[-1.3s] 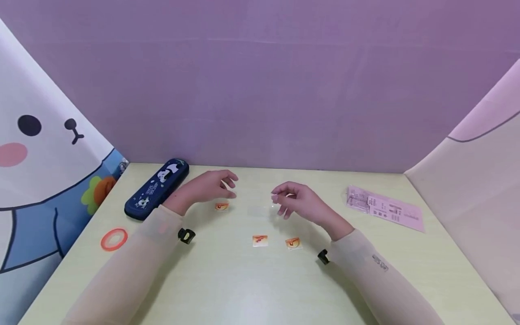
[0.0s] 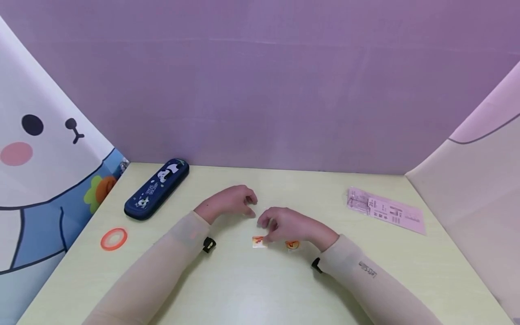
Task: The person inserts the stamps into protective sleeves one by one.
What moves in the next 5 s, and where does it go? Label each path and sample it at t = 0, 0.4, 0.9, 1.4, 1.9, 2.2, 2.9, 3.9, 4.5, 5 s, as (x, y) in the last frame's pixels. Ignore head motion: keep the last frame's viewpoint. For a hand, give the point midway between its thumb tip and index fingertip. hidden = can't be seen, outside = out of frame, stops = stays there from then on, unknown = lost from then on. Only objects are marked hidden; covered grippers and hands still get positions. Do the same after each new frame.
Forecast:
orange and white stamp: (259, 242) (260, 242) (259, 241) (259, 241) (259, 240) (259, 240) (260, 240) (259, 243) (259, 234) (259, 224)
clear protective sleeve: (258, 212) (258, 212) (258, 212) (258, 212) (258, 212) (258, 212) (259, 213) (261, 210) (257, 196) (255, 195)
left hand: (254, 210) (254, 211) (252, 213) (252, 214) (252, 214) (252, 214) (252, 214) (253, 213) (250, 199) (247, 196)
right hand: (260, 235) (258, 239) (260, 241) (260, 242) (260, 242) (260, 242) (261, 243) (261, 243) (260, 234) (262, 224)

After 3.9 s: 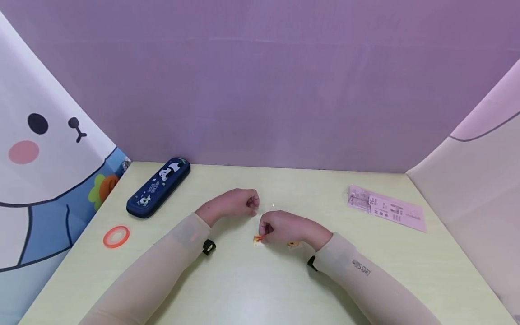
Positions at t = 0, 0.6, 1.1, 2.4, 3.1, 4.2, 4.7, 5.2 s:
orange and white stamp: (260, 240) (259, 231) (260, 221) (271, 196) (276, 188) stops
clear protective sleeve: (262, 208) (258, 194) (255, 193) (257, 187) (260, 190) (260, 188) (260, 184) (262, 189)
left hand: (254, 211) (251, 197) (247, 194) (251, 185) (253, 190) (253, 187) (254, 190) (255, 191)
right hand: (261, 240) (260, 231) (262, 222) (272, 197) (277, 189) stops

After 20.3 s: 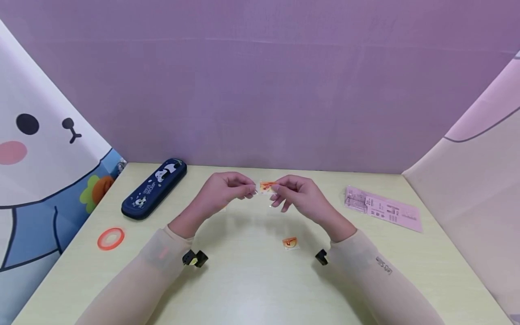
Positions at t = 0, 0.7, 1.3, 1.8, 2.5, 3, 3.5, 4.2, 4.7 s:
orange and white stamp: (266, 187) (272, 186) (270, 187) (268, 186) (266, 187) (265, 188) (260, 182) (250, 195) (247, 207)
clear protective sleeve: (263, 188) (264, 188) (265, 189) (266, 187) (266, 188) (265, 188) (260, 183) (250, 195) (247, 207)
left hand: (254, 188) (253, 187) (254, 188) (256, 189) (256, 190) (255, 190) (250, 182) (240, 195) (232, 204)
right hand: (271, 190) (274, 188) (273, 189) (273, 189) (274, 190) (273, 191) (276, 185) (280, 191) (279, 198)

